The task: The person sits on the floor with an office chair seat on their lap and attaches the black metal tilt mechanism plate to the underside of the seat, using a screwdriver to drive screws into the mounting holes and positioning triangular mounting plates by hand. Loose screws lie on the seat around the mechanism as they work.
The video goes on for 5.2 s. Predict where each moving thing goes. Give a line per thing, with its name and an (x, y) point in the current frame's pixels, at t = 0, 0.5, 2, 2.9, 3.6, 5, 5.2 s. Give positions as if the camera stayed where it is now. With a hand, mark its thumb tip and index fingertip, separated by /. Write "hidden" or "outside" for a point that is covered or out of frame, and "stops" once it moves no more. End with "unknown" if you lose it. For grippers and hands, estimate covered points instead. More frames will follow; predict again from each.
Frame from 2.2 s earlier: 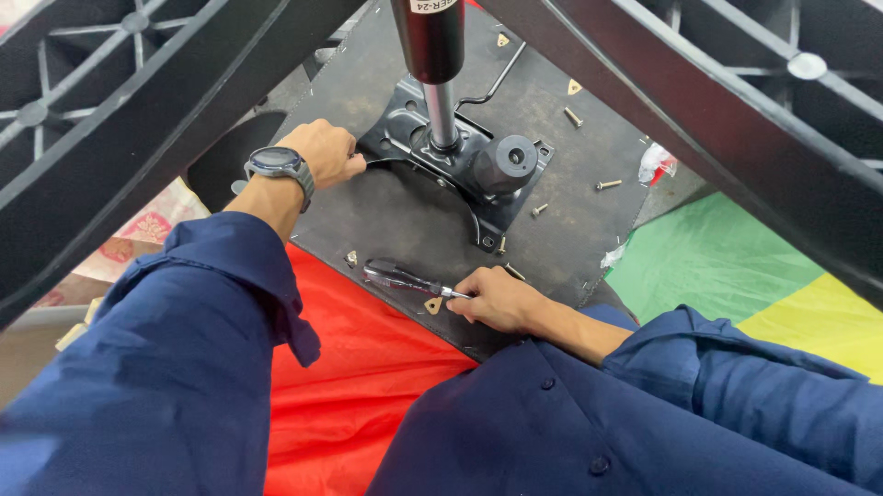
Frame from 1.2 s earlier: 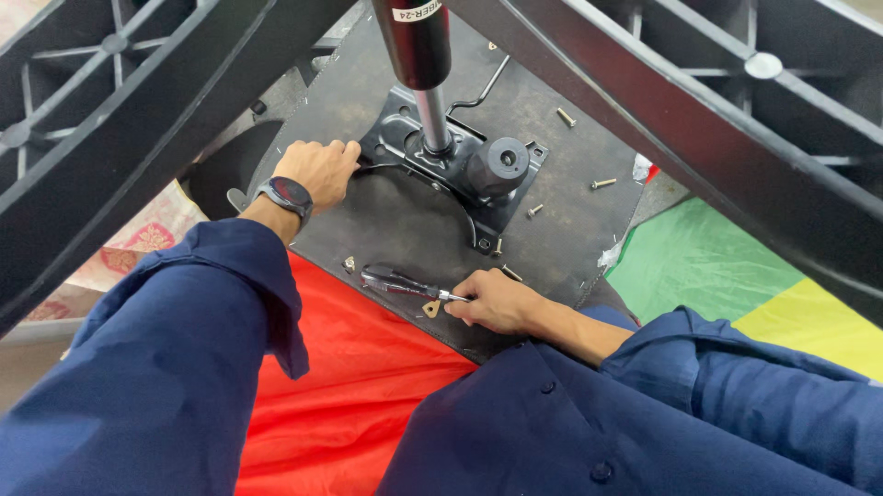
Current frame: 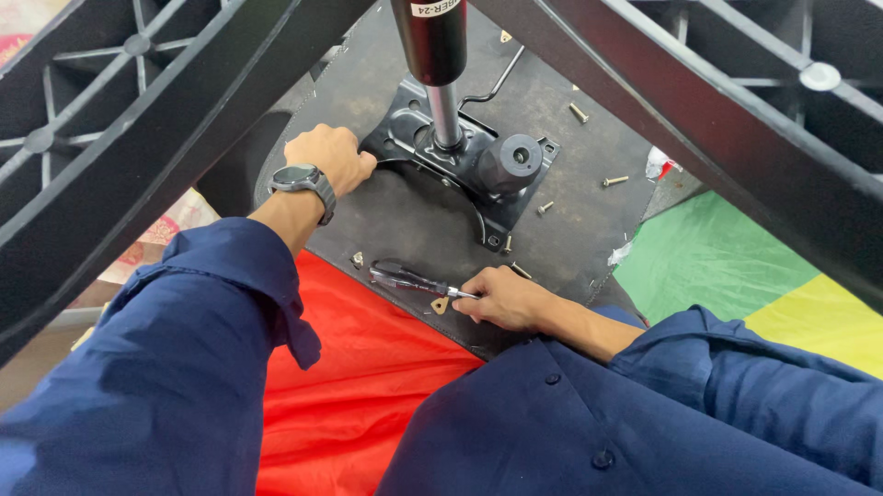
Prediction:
black-handled screwdriver: (422, 284) (424, 286) (423, 280) (421, 286) (429, 281) (452, 254) (436, 248)
silver screw: hidden hidden hidden (357, 163) (345, 181) stops
left hand: (364, 158)/(345, 162) (366, 161)/(353, 160) (363, 162)/(354, 151) (348, 167)/(354, 182) (382, 244)/(376, 239) (381, 282)/(349, 253) (391, 286)/(342, 262)
right hand: (458, 306)/(484, 318) (459, 307)/(483, 320) (459, 303)/(481, 316) (460, 308)/(484, 320) (456, 304)/(482, 327) (445, 260)/(426, 261) (428, 267)/(412, 252)

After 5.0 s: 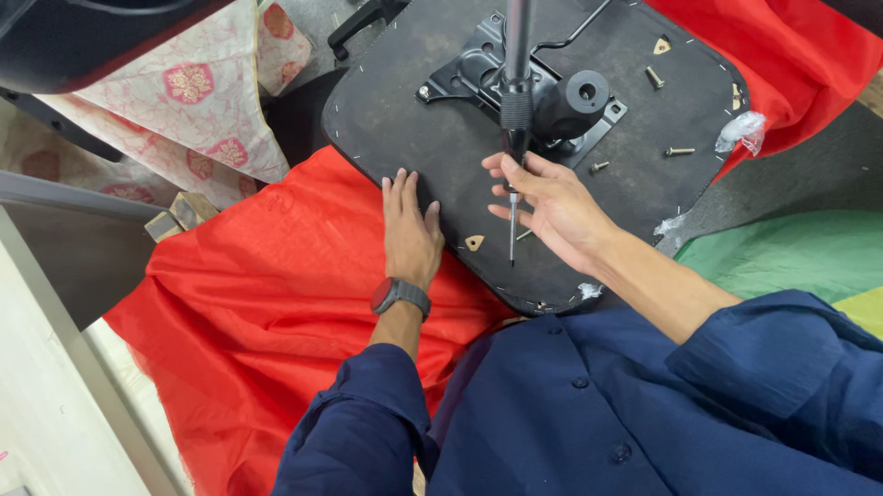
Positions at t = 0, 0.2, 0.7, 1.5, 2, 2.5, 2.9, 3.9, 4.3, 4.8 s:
black-handled screwdriver: (516, 158) (504, 146) (528, 154) (438, 144) (433, 147) (404, 139) (380, 136) (379, 143) (386, 128) (379, 117)
left hand: (434, 201)/(409, 170) (440, 211)/(399, 182) (480, 228)/(393, 183) (490, 257)/(391, 182) (487, 257)/(387, 185) (489, 256)/(389, 188) (491, 257)/(392, 190) (396, 170)/(390, 163) (409, 155)/(392, 118) (403, 140)/(400, 121)
right hand: (510, 160)/(488, 165) (494, 160)/(479, 151) (518, 159)/(522, 146) (434, 146)/(456, 107) (430, 150)/(449, 109) (375, 132)/(408, 106) (364, 140)/(366, 101) (364, 133)/(329, 88) (379, 119)/(326, 42) (376, 115)/(342, 65)

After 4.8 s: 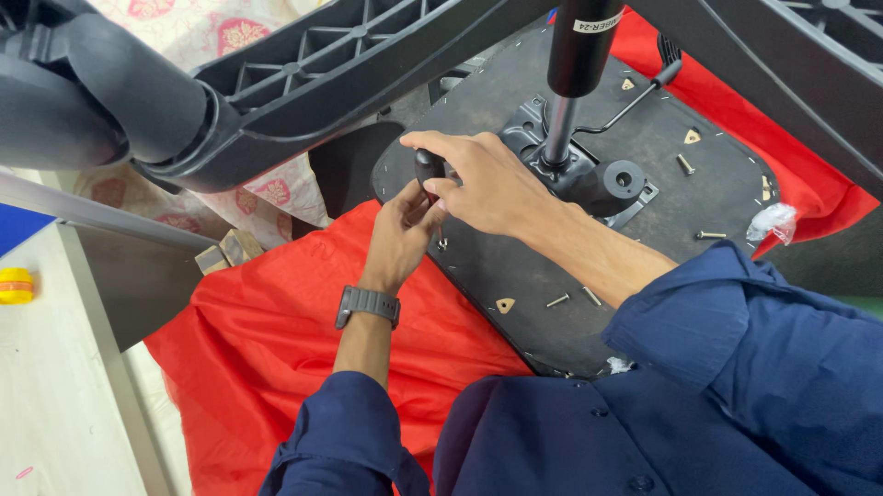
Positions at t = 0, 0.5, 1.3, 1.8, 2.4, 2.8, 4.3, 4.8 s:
black-handled screwdriver: (433, 186) (431, 184) (431, 196) (428, 202) (428, 198) (422, 199) (423, 200) (411, 201)
left hand: (452, 207)/(450, 188) (448, 205)/(446, 195) (444, 216)/(430, 207) (445, 214)/(426, 210) (452, 220)/(433, 205) (442, 221)/(419, 212) (442, 222)/(422, 206) (434, 221)/(412, 207)
right hand: (434, 188)/(408, 141) (426, 183)/(409, 135) (410, 209)/(403, 172) (406, 209)/(400, 178) (408, 211)/(399, 174) (402, 215)/(389, 178) stops

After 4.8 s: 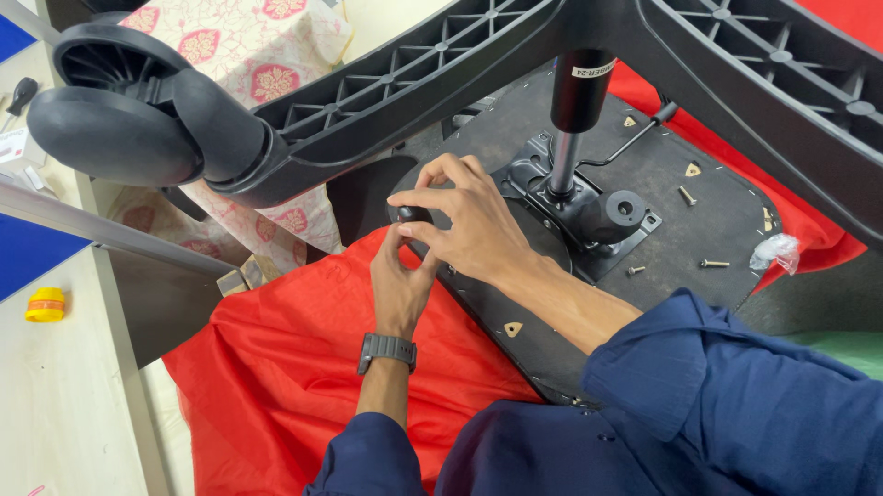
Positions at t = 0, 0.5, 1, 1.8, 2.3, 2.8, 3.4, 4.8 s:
left hand: (438, 243)/(418, 230) (439, 242)/(423, 225) (438, 245)/(425, 235) (439, 246)/(424, 232) (446, 243)/(429, 226) (453, 247)/(435, 231) (450, 244)/(434, 229) (444, 234)/(442, 220)
right hand: (409, 234)/(397, 207) (407, 228)/(415, 216) (408, 235)/(399, 220) (421, 220)/(395, 211) (417, 230)/(403, 204) (414, 236)/(403, 208) (419, 231)/(409, 207) (421, 230)/(412, 208)

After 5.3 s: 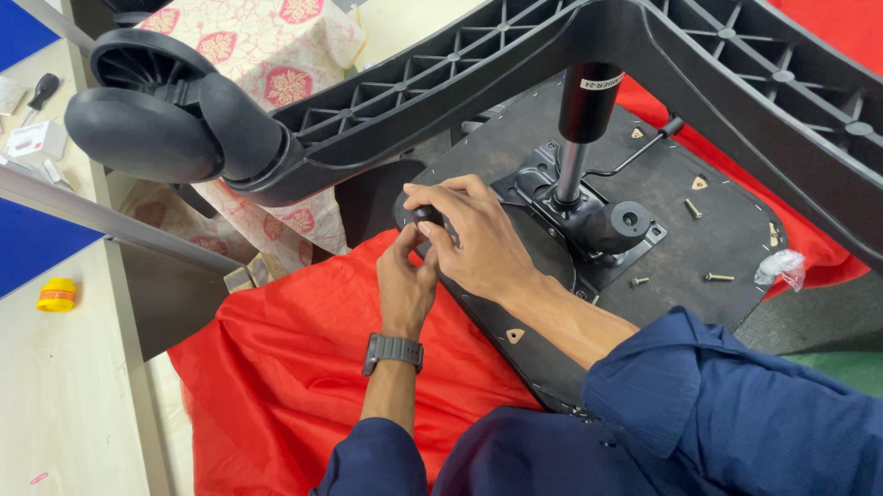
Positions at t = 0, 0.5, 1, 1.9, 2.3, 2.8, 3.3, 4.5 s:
black-handled screwdriver: (429, 225) (432, 228) (427, 230) (432, 229) (429, 229) (428, 232) (426, 235) (441, 243)
left hand: (441, 241)/(437, 232) (447, 239)/(445, 224) (443, 242)/(437, 220) (439, 246)/(426, 235) (445, 243)/(436, 220) (444, 239)/(426, 212) (443, 234)/(423, 228) (428, 212)/(439, 202)
right hand: (424, 229)/(411, 208) (422, 230)/(413, 211) (413, 235)/(409, 225) (407, 234)/(414, 207) (415, 229)/(410, 211) (411, 239)/(411, 225) (405, 246)/(405, 225) (437, 272)/(440, 217)

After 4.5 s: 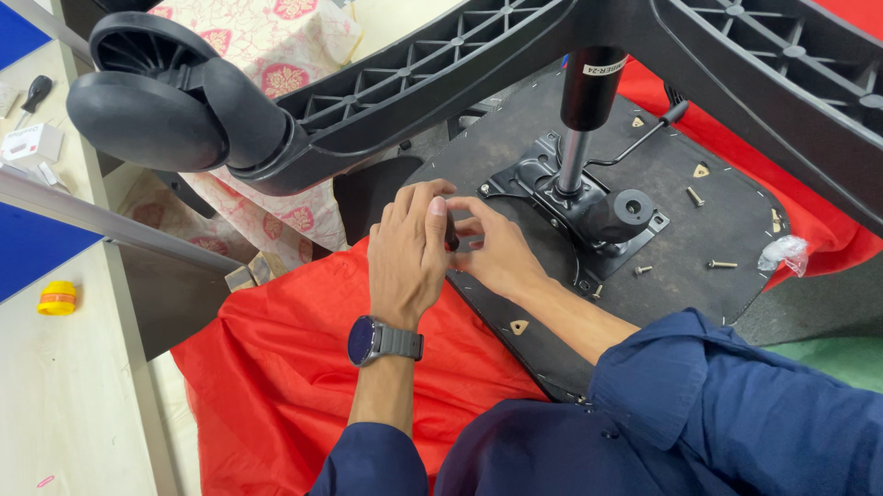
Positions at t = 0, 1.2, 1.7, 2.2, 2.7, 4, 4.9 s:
black-handled screwdriver: (450, 231) (435, 219) (431, 233) (436, 222) (429, 232) (438, 233) (426, 231)
left hand: (437, 199)/(448, 189) (428, 174)/(422, 179) (428, 178)/(432, 194) (423, 179)/(426, 183) (409, 178)/(431, 189) (434, 180)/(418, 203) (419, 178)/(412, 189)
right hand: (445, 261)/(447, 206) (510, 335)/(485, 303) (519, 341)/(490, 306) (528, 339)/(499, 308) (560, 329)/(511, 300) (550, 322)/(511, 298) (546, 320)/(511, 300)

